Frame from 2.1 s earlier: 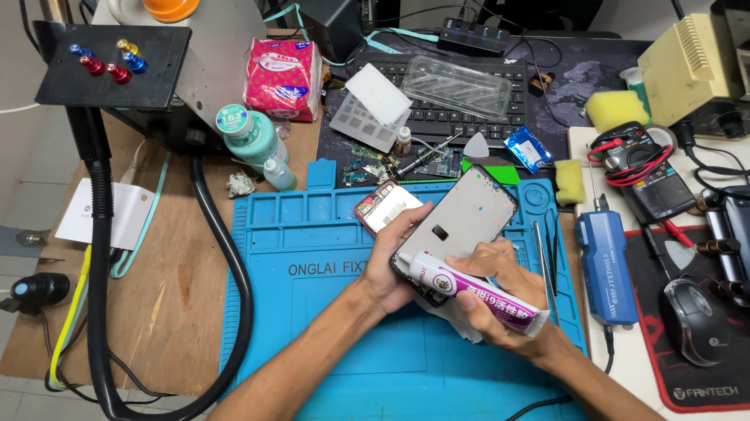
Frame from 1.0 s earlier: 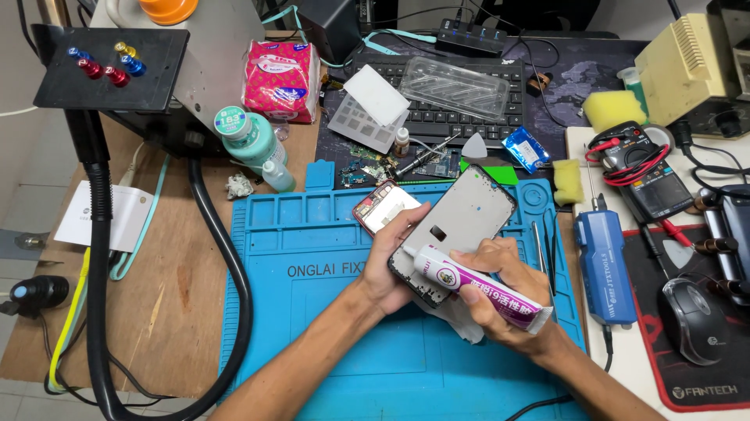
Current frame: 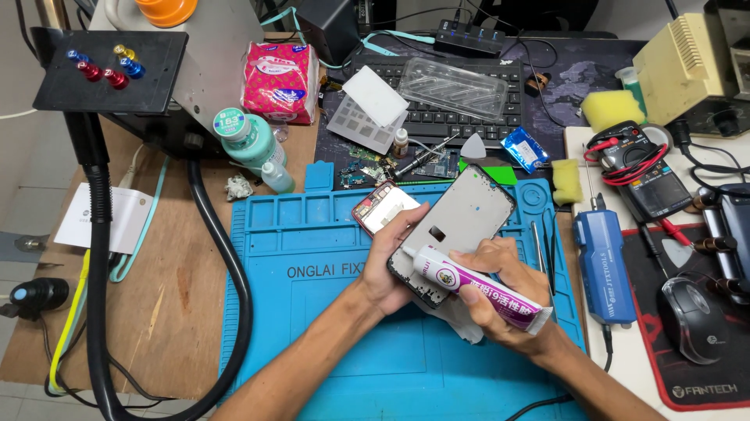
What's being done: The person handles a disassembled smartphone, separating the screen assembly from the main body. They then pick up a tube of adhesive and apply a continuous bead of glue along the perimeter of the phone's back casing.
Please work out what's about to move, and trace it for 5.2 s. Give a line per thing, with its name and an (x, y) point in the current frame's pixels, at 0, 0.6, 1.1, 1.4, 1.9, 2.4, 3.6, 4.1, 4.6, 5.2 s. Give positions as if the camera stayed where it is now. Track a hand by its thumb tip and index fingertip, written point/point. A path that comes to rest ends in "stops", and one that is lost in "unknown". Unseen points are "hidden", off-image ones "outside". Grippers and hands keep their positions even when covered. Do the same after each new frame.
purple and white glue tube: (480, 289) (484, 285) (487, 283) (488, 282) (486, 283) (491, 278) (513, 270) (505, 271) stops
left hand: (427, 207)/(451, 222) (426, 207)/(452, 219) (427, 207)/(450, 221) (427, 207)/(448, 223) (427, 206)/(454, 220) (427, 205)/(467, 214) (432, 206)/(459, 197) stops
right hand: (465, 289)/(460, 259) (469, 284)/(463, 253) (473, 280)/(468, 252) (475, 280)/(471, 250) (473, 280)/(467, 250) (478, 277)/(474, 250) (502, 261)/(496, 240) (491, 265)/(488, 244) stops

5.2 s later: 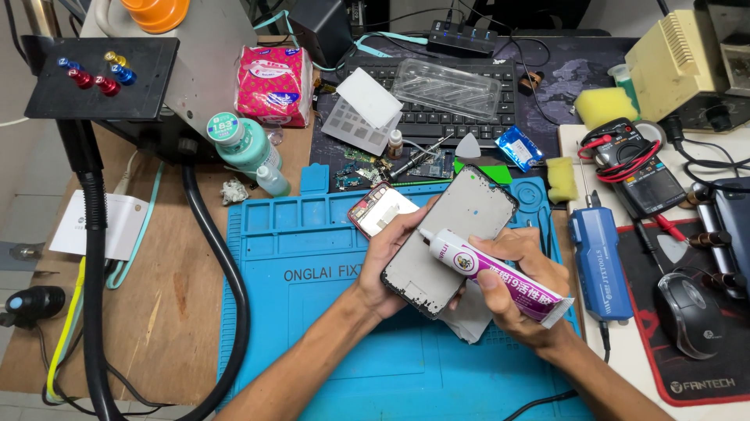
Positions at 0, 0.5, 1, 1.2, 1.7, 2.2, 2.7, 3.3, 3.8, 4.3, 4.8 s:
purple and white glue tube: (498, 277) (495, 279) (496, 279) (497, 278) (494, 282) (492, 285) (492, 285) (490, 288) (486, 291) (486, 292) (493, 285)
right hand: (483, 272)/(481, 248) (481, 273)/(476, 248) (483, 273)/(479, 248) (484, 273)/(479, 248) (479, 278)/(475, 252) (476, 282)/(473, 255) (476, 283)/(473, 256) (474, 284)/(471, 258) (472, 288)/(467, 260) (472, 289)/(468, 262) (476, 281)/(473, 255)

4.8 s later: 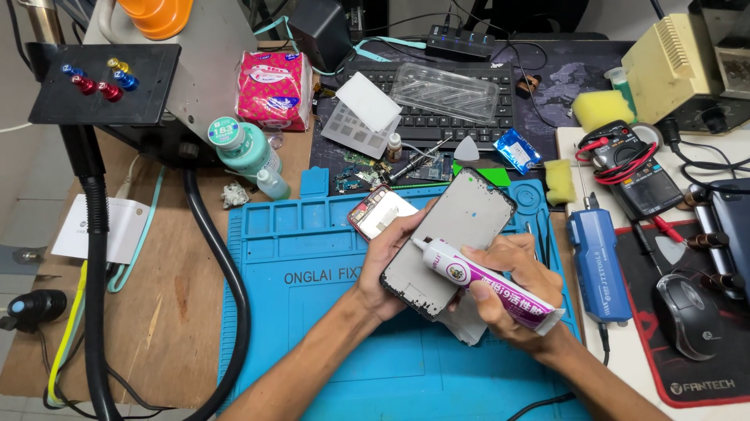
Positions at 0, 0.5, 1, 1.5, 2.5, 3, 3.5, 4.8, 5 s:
grey phone frame with black rim: (448, 243) (444, 255) stops
purple and white glue tube: (491, 285) (554, 257) (543, 258) (540, 258) (538, 261) (533, 264) (504, 288) stops
left hand: (426, 211)/(454, 201) (431, 213)/(459, 207) (437, 219)/(470, 210) (435, 219)/(469, 207) (436, 220)/(468, 209) (431, 218)/(464, 208) (432, 217)/(453, 209) stops
right hand: (475, 282)/(471, 256) (547, 247)/(542, 221) (534, 246)/(533, 228) (531, 247)/(528, 229) (528, 249)/(526, 228) (524, 259)/(520, 238) (487, 284)/(486, 257) (492, 276)/(491, 255) (491, 279)/(491, 259)

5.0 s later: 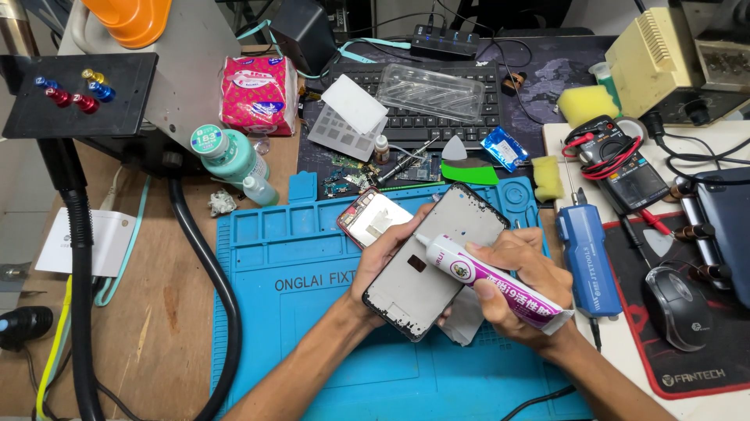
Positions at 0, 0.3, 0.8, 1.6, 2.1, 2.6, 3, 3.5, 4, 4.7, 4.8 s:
purple and white glue tube: (496, 284) (499, 281) (497, 282) (502, 280) (505, 277) (508, 275) (505, 278) (510, 275) (524, 264) (520, 264) (517, 267)
right hand: (479, 278)/(479, 258) (482, 275)/(479, 251) (482, 276)/(481, 254) (486, 272)/(483, 248) (490, 269)/(486, 246) (493, 266)/(493, 246) (491, 270)/(489, 248) (497, 265)/(495, 246) (511, 253)/(513, 235) (503, 257)/(504, 235) (499, 259)/(503, 237)

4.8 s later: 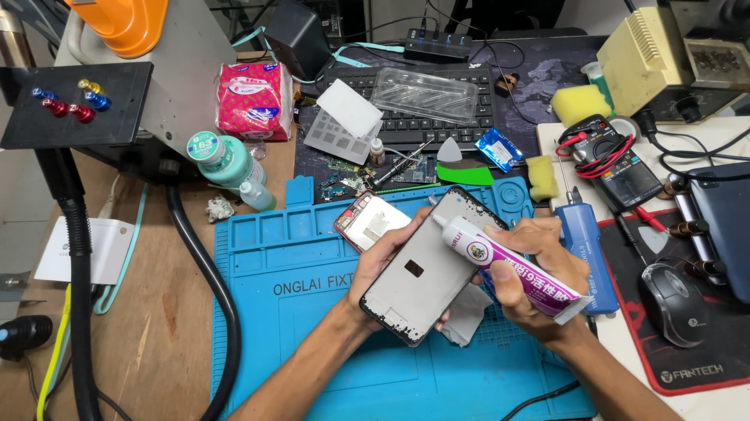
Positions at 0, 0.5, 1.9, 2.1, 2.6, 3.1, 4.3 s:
grey phone frame with black rim: (432, 265) (432, 265) (433, 266) (433, 267) (433, 267) (433, 267) (439, 280)
left hand: (417, 229)/(443, 215) (418, 234)/(448, 218) (418, 230)/(450, 214) (417, 226)/(450, 212) (418, 236)/(450, 219) (414, 228)/(447, 216) (423, 223)/(475, 233)
right hand: (494, 261)/(497, 238) (496, 262)/(497, 240) (491, 266)/(494, 245) (487, 269)/(490, 252) (486, 269)/(491, 248) (482, 272)/(486, 252) (503, 256)/(506, 234)

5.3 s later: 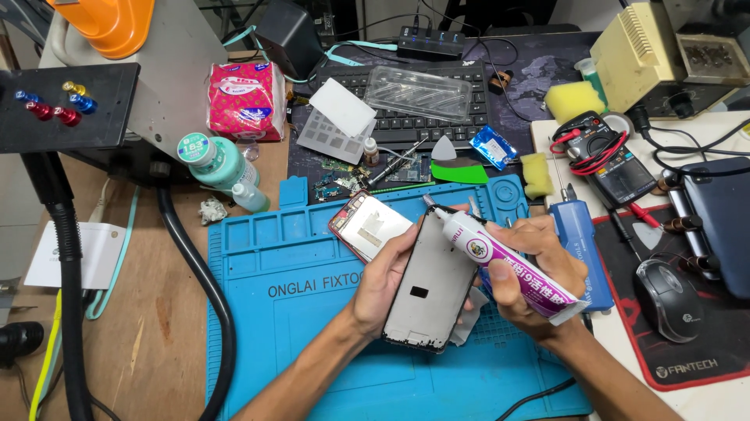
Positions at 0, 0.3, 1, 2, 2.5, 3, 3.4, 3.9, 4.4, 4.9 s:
left hand: (415, 231)/(465, 234) (421, 235)/(467, 235) (414, 229)/(467, 236) (419, 238)/(471, 246) (417, 229)/(470, 253) stops

